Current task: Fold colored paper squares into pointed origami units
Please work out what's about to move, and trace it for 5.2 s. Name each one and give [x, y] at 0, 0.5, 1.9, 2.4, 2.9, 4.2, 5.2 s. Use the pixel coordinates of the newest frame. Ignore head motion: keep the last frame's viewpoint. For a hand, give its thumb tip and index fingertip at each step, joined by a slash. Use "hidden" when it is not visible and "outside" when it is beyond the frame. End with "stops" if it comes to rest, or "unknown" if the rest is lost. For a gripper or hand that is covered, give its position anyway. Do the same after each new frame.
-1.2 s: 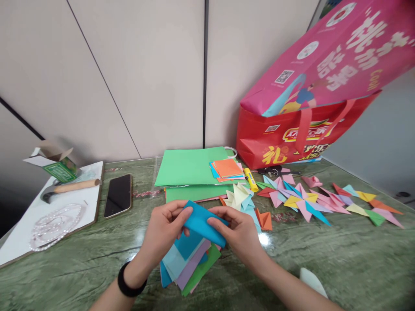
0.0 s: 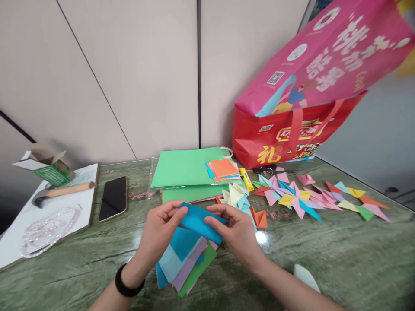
left hand: [190, 209]/[189, 208] [190, 208]/[190, 208] [193, 212]/[195, 212] [194, 213]/[194, 213] [212, 228]/[209, 228] [198, 216]/[198, 220] [191, 209]/[190, 217]
right hand: [206, 217]/[206, 212] [206, 217]/[205, 214] [206, 217]/[204, 222] [206, 217]/[206, 225] [211, 213]/[209, 217] stops

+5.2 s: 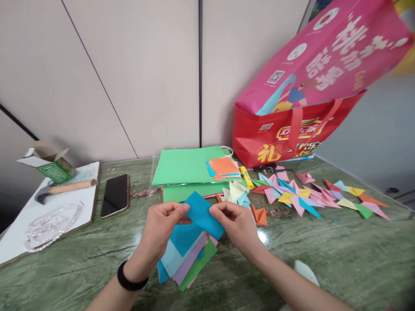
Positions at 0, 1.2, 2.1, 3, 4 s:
blue paper square: [204, 216] [201, 222] [202, 215] [198, 210] [197, 208]
left hand: [192, 205]/[191, 213] [193, 213]/[199, 214] [192, 209]/[194, 205] [189, 205]/[189, 201] [187, 204]/[187, 201]
right hand: [211, 208]/[210, 215] [202, 224]/[208, 196] [203, 232]/[208, 226] [208, 213]/[211, 216] [213, 208]/[218, 213]

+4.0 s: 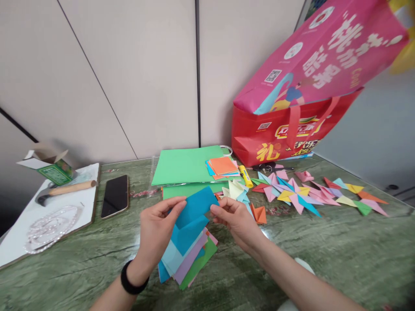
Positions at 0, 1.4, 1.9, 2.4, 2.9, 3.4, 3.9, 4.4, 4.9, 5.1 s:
blue paper square: [196, 207] [200, 205] [199, 201] [198, 206] [198, 208] [194, 213] [198, 197] [199, 200] [199, 206] [198, 206]
left hand: [185, 203]/[186, 200] [196, 208]/[192, 211] [199, 211]/[197, 217] [205, 226]/[198, 232] [199, 217]/[199, 210] [194, 208]/[195, 207] [190, 203]/[188, 190] [190, 203]/[187, 213] stops
right hand: [211, 207]/[217, 212] [209, 205]/[212, 214] [209, 207]/[212, 215] [204, 212]/[198, 218] [203, 220]/[198, 212] [213, 211]/[209, 188] [211, 216]/[199, 206] [205, 220]/[204, 216] [199, 230]/[199, 229] [197, 236]/[196, 225]

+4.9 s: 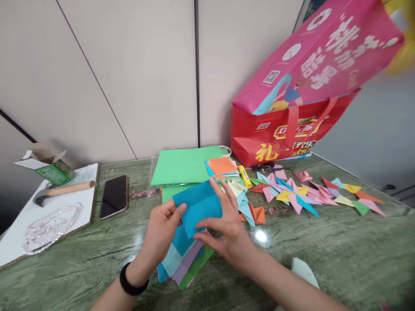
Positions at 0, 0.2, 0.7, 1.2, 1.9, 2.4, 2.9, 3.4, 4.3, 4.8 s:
blue paper square: [198, 206] [197, 207] [203, 204] [205, 203] [210, 218] stops
left hand: [189, 205]/[184, 218] [189, 205]/[186, 215] [194, 207]/[195, 213] [198, 211]/[200, 205] [200, 215]/[199, 214] [199, 213]/[196, 217] [199, 213]/[199, 217] [199, 215]/[198, 220] [204, 218]/[197, 231] [213, 227]/[210, 241]
right hand: [198, 230]/[198, 229] [196, 237]/[195, 225] [205, 215]/[206, 218] [206, 214]/[215, 207] [205, 217]/[211, 204] [204, 219]/[209, 205] [207, 218]/[206, 205] [206, 218]/[206, 205] [205, 222]/[204, 204] [207, 219]/[207, 208]

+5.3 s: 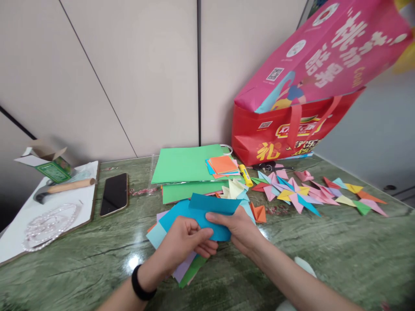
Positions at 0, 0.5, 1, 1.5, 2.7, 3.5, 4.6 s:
blue paper square: [213, 215] [214, 216] [213, 212] [214, 213] [197, 230] [196, 235] [200, 239]
left hand: [219, 230]/[213, 245] [205, 213]/[203, 229] [203, 210]/[201, 227] [216, 226]/[211, 242] [193, 208]/[194, 218] [195, 212]/[197, 215] [202, 223]/[201, 230]
right hand: [209, 216]/[209, 201] [208, 216]/[207, 200] [209, 217]/[208, 196] [208, 215]/[208, 199] [210, 216]/[196, 202] [202, 223]/[193, 211] [205, 229]/[207, 216]

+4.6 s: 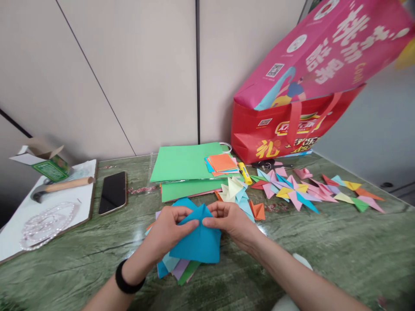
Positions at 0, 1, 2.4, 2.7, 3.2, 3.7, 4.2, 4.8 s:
blue paper square: [198, 237] [199, 237] [201, 239] [202, 241] stops
left hand: [201, 221]/[199, 228] [202, 225]/[201, 227] [203, 232]/[201, 230] [203, 235]/[201, 234] [204, 232]/[202, 228] [208, 223]/[192, 233] [207, 229]/[186, 230] [208, 228]/[184, 231]
right hand: [203, 227]/[205, 214] [203, 228]/[204, 216] [202, 212]/[203, 216] [203, 212]/[207, 219] [201, 215]/[205, 216] [201, 215]/[204, 215] [200, 220]/[203, 214] [199, 223]/[205, 213]

